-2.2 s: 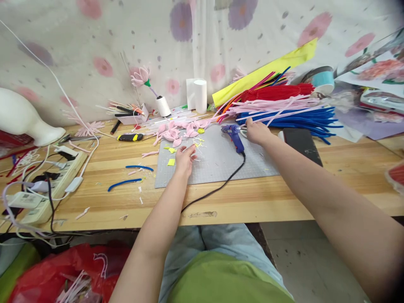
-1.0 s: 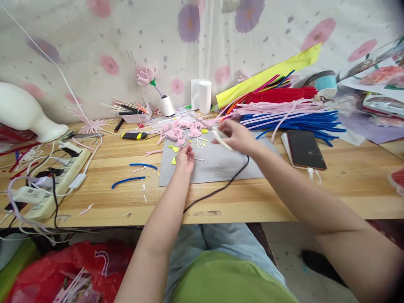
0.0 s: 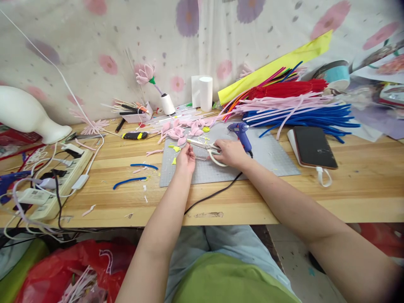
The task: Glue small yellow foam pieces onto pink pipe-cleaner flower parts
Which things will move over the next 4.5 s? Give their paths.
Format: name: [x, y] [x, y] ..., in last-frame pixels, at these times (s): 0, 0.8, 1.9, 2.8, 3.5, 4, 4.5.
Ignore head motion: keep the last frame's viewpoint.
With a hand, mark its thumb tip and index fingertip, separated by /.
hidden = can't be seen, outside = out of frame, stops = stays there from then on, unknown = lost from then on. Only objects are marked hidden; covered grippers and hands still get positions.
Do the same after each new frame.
white-handled scissors: [209, 150] [209, 150] [208, 151] [208, 151] [223, 137] [254, 123] [258, 123]
small yellow foam piece: [189, 144] [188, 144] [189, 144] [188, 144] [190, 143] [192, 155] [189, 157]
left hand: [189, 144]/[187, 142] [188, 144]/[187, 143] [188, 144]/[187, 143] [188, 144]/[187, 143] [189, 143]/[187, 143] [190, 141]/[186, 143] [184, 140]/[172, 143]
right hand: [209, 154]/[216, 149] [210, 153]/[216, 149] [208, 153]/[215, 149] [208, 153]/[215, 150] [217, 138]/[226, 141] [250, 121]/[256, 128] [250, 122]/[254, 130]

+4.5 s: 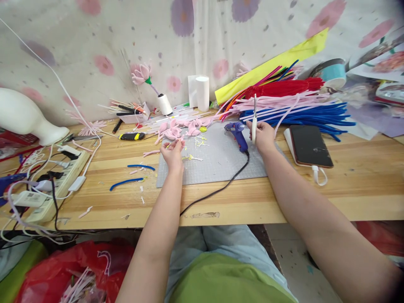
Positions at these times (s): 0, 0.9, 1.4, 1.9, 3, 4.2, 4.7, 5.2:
white-handled scissors: [254, 123] [224, 134] [202, 133] [203, 131] [196, 131] [212, 139] stops
left hand: [180, 140]/[168, 144] [185, 137]/[173, 135] [177, 132]/[166, 127] [141, 139]/[125, 128] [99, 158]/[82, 150] [192, 150]/[196, 128] [187, 146]/[190, 125] [192, 154]/[197, 131]
right hand: [247, 121]/[250, 130] [214, 132]/[222, 135] [197, 139]/[201, 136] [199, 136]/[202, 133] [189, 136]/[195, 134] [210, 143]/[213, 143] [212, 144]/[214, 139] [212, 144]/[214, 139]

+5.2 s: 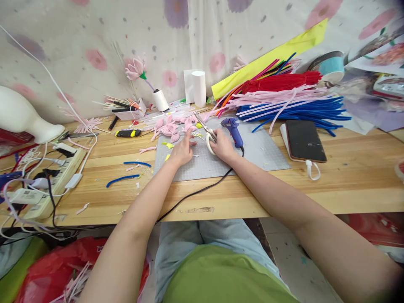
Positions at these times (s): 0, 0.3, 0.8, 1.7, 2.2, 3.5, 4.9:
white-handled scissors: [208, 135] [207, 135] [208, 135] [207, 141] [208, 146] [217, 149] [217, 149]
left hand: [188, 151]/[193, 127] [190, 152]/[196, 129] [188, 144]/[179, 123] [179, 146]/[174, 137] [181, 156]/[183, 139] [168, 149]/[160, 137] [181, 155]/[180, 140]
right hand: [208, 141]/[211, 136] [208, 140]/[211, 135] [209, 141]/[211, 136] [210, 145]/[211, 142] [215, 150]/[215, 142] [187, 151]/[183, 147] [190, 154]/[185, 147]

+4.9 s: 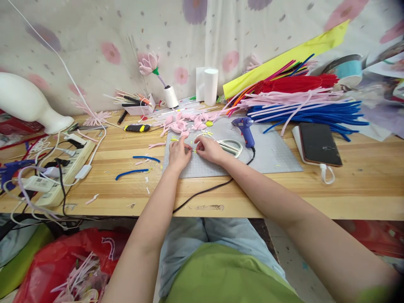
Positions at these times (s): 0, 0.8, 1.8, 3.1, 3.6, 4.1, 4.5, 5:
blue hot glue gun: [245, 128] [245, 128] [245, 128] [245, 128] [245, 128] [245, 128] [244, 128] [256, 113]
short pink pipe-cleaner piece: hidden [187, 143] [189, 143] [198, 142] [191, 145] [188, 142] [184, 143] [193, 144]
left hand: [190, 151]/[189, 137] [186, 144]/[177, 135] [188, 142]/[181, 137] [161, 143]/[151, 138] [188, 141]/[187, 139] [188, 138]/[187, 139] [184, 141]/[184, 140] [192, 146]/[188, 137]
right hand: [199, 151]/[194, 144] [192, 147]/[192, 144] [194, 142]/[194, 139] [198, 142]/[198, 142] [194, 144]/[201, 137] [201, 147]/[204, 142] [242, 136]/[250, 135] [243, 119]/[244, 123]

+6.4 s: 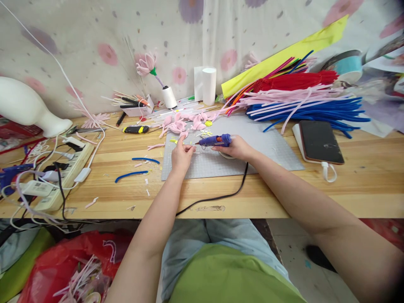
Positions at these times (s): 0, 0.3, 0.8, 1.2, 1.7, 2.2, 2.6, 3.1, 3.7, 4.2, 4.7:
blue hot glue gun: [217, 141] [218, 141] [242, 123] [244, 123] [243, 127] stops
small yellow foam piece: [186, 156] [186, 156] [186, 156] [186, 156] [186, 156] [186, 156] [186, 156] [193, 143] stops
short pink pipe-cleaner piece: [193, 146] [193, 145] [192, 144] [185, 143] [174, 149] [172, 149] [171, 148] [188, 144] [190, 144] [190, 144] [198, 145]
left hand: [195, 147]/[187, 134] [195, 147]/[187, 134] [193, 143]/[186, 138] [184, 140]/[181, 142] [172, 138]/[170, 140] [167, 139]/[167, 141] [168, 138]/[168, 142] [190, 141]/[188, 142] [190, 143]/[189, 145] [191, 144]/[190, 145] unknown
right hand: [211, 149]/[212, 146] [212, 148]/[212, 146] [231, 129]/[234, 132] [237, 129]/[243, 128] [231, 145]/[238, 144] [185, 142]/[185, 142] [185, 142]/[186, 143] [197, 144]/[203, 139] stops

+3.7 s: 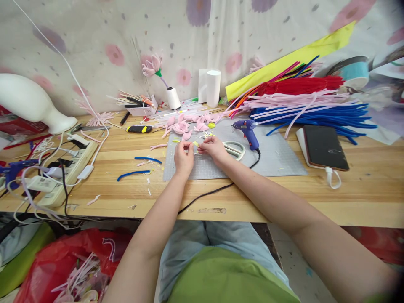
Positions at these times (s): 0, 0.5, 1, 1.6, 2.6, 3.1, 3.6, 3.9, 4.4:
short pink pipe-cleaner piece: [193, 145] [193, 145] [201, 146] [197, 146] [193, 147] [194, 147] [199, 152] stops
right hand: [198, 146]/[206, 141] [198, 145]/[206, 140] [200, 146]/[205, 139] [199, 147]/[202, 140] [192, 148]/[197, 141] [193, 147]/[200, 141] [197, 149]/[202, 143] stops

